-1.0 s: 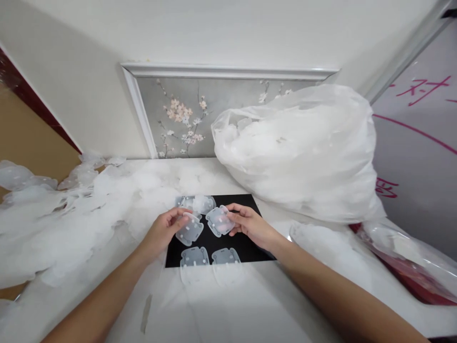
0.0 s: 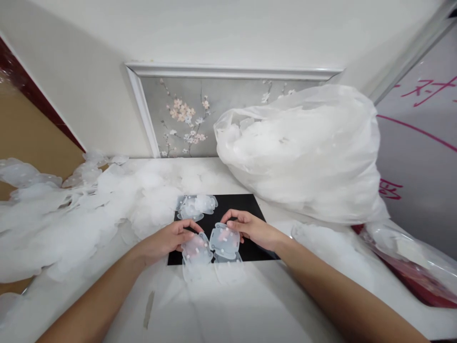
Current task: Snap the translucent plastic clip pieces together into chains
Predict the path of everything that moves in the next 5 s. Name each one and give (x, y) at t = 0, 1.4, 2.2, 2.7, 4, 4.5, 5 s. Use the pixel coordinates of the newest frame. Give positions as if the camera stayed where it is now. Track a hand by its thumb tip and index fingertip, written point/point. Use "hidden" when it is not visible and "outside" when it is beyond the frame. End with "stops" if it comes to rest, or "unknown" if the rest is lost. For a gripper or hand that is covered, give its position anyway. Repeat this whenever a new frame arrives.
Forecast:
translucent plastic clip piece: (196, 250) (198, 265) (198, 265) (198, 265) (198, 265) hidden hidden
translucent plastic clip piece: (225, 241) (230, 262) (230, 262) (230, 262) (230, 262) (230, 262) hidden
translucent plastic clip piece: hidden (191, 218) (195, 225) (192, 230) (195, 239) (197, 252) (199, 269)
translucent plastic clip piece: hidden (223, 223) (220, 222) (221, 223) (220, 217) (230, 231) (232, 265)
left hand: (201, 235)/(203, 237) (189, 213)/(184, 216) (188, 210)/(196, 210) (191, 224)/(188, 225) (195, 228)/(202, 216) (198, 248)/(212, 235) (197, 236)/(204, 238)
right hand: (225, 224)/(224, 226) (225, 210)/(229, 214) (230, 230)/(222, 209) (226, 231)/(218, 213) (228, 214)/(224, 217) (230, 221)/(225, 224) (219, 226)/(211, 222)

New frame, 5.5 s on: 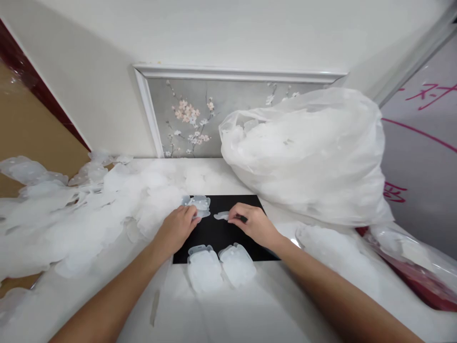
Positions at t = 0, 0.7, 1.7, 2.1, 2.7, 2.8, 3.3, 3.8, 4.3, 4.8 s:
translucent plastic clip piece: (199, 213) (198, 208) (192, 228) (194, 225) (193, 218) (196, 216) (200, 221) (202, 224) (202, 225) (205, 268)
translucent plastic clip piece: (224, 216) (229, 214) (227, 220) (224, 223) (226, 218) (225, 219) (228, 221) (229, 225) (231, 223) (238, 264)
left hand: (198, 217)/(199, 220) (199, 212)/(204, 210) (198, 218)/(197, 204) (197, 219)/(198, 204) (197, 210)/(194, 213) (196, 208)/(194, 210) (186, 198)/(201, 208) (187, 199)/(202, 210) (183, 199)/(204, 212) (195, 228)/(192, 229)
right hand: (228, 217)/(228, 221) (235, 206)/(231, 205) (237, 219)/(231, 205) (237, 224)/(225, 211) (230, 213)/(231, 214) (232, 212)/(229, 211) (234, 210)/(230, 211) (235, 209)/(229, 213) (238, 209)/(234, 215) (219, 217)/(213, 213)

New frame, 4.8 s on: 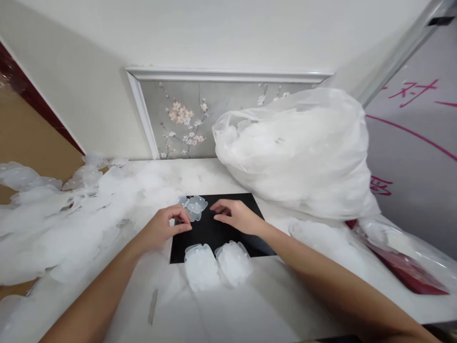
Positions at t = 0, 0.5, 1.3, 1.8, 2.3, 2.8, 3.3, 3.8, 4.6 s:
translucent plastic clip piece: hidden (193, 213) (189, 217) (190, 215) (191, 216) (195, 220) (191, 216) (195, 220) (202, 269)
translucent plastic clip piece: (198, 204) (211, 201) (217, 210) (216, 211) (215, 213) (217, 211) (221, 216) (221, 220) (233, 263)
left hand: (191, 229)/(188, 229) (185, 212)/(183, 216) (190, 213)/(189, 201) (178, 200)/(186, 201) (181, 204)/(186, 204) (192, 224)/(201, 219) (188, 208)/(193, 207) (190, 209)/(197, 208) (162, 207)/(165, 201)
right hand: (214, 217)/(209, 213) (214, 198)/(217, 198) (225, 204)/(223, 203) (228, 199)/(219, 203) (225, 203)/(218, 201) (219, 215)/(216, 217) (226, 202)/(220, 205) (227, 205)/(224, 210) (186, 219)/(183, 211)

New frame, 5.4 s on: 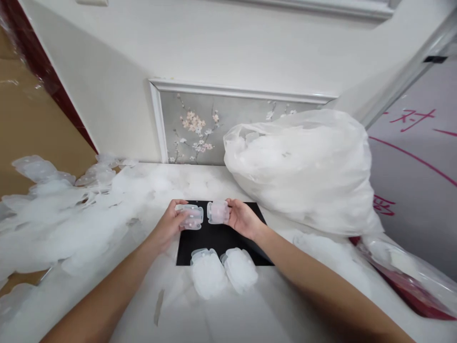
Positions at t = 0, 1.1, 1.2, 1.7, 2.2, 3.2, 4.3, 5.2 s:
translucent plastic clip piece: (190, 216) (199, 219) (199, 220) (200, 220) (200, 219) (201, 215) (209, 274) (209, 274)
translucent plastic clip piece: (218, 212) (225, 217) (224, 217) (225, 217) (224, 217) (225, 216) (242, 267) (242, 267)
left hand: (192, 207)/(188, 205) (197, 225)/(198, 206) (194, 229)/(199, 207) (191, 232)/(198, 208) (197, 232)/(200, 204) (199, 207)/(202, 215) (185, 208)/(188, 207) (192, 215)/(197, 208)
right hand: (225, 204)/(228, 204) (233, 202)/(228, 207) (233, 202)/(228, 207) (233, 202)/(228, 208) (233, 206)/(229, 206) (233, 205)/(228, 210) (227, 246)/(224, 237) (214, 190)/(215, 194)

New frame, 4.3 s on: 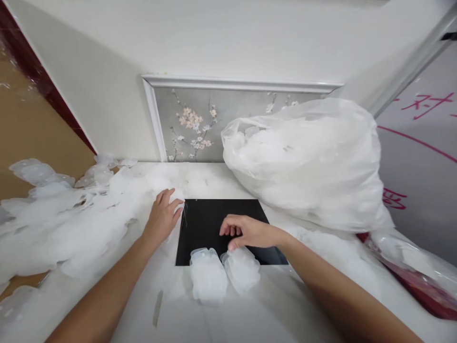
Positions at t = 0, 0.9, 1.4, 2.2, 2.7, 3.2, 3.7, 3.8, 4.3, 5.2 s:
translucent plastic clip piece: hidden hidden (204, 226) (196, 221) (196, 219) (196, 220) (195, 219) (197, 214) (193, 214) (208, 276)
translucent plastic clip piece: hidden hidden (209, 226) (223, 215) (221, 219) (220, 219) (215, 216) (218, 211) (222, 211) (241, 267)
left hand: (183, 208)/(186, 206) (190, 215)/(195, 208) (204, 227)/(204, 210) (196, 226)/(201, 209) (197, 215)/(197, 206) (195, 228)/(200, 206) (195, 227)/(202, 212) (197, 222)/(201, 215) (192, 211)/(194, 213) (215, 256)/(216, 242)
right hand: (225, 247)/(223, 237) (212, 189)/(213, 192) (215, 226)/(216, 233) (238, 215)/(231, 212) (226, 211)/(226, 211) (237, 222)/(224, 208) (224, 216)/(221, 216) (225, 210)/(224, 213) (230, 204)/(227, 203) (223, 244)/(219, 234)

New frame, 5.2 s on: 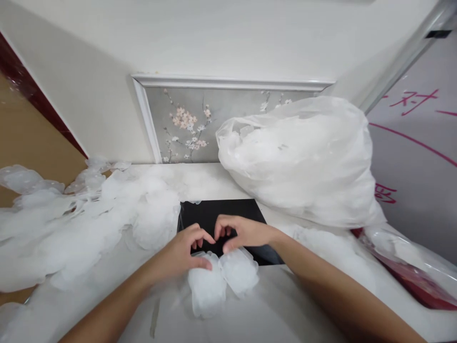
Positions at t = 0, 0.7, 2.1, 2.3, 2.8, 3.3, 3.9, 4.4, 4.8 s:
translucent plastic clip piece: hidden (186, 220) (194, 227) (195, 227) (195, 229) (195, 229) (189, 216) (197, 234) (206, 283)
translucent plastic clip piece: hidden hidden (216, 218) (217, 219) (216, 218) (214, 218) (219, 216) (229, 222) (239, 270)
left hand: (213, 261)/(214, 246) (183, 210)/(192, 213) (192, 215)/(197, 211) (189, 225)/(197, 210) (197, 235)/(201, 212) (198, 237)/(202, 217) (181, 205)/(189, 209) (199, 226)/(201, 229) (207, 241)/(208, 239)
right hand: (221, 248)/(217, 238) (199, 201)/(196, 200) (224, 216)/(219, 208) (227, 221)/(219, 209) (229, 227)/(219, 201) (220, 224)/(213, 219) (225, 204)/(219, 207) (224, 213)/(229, 219) (210, 221)/(209, 217)

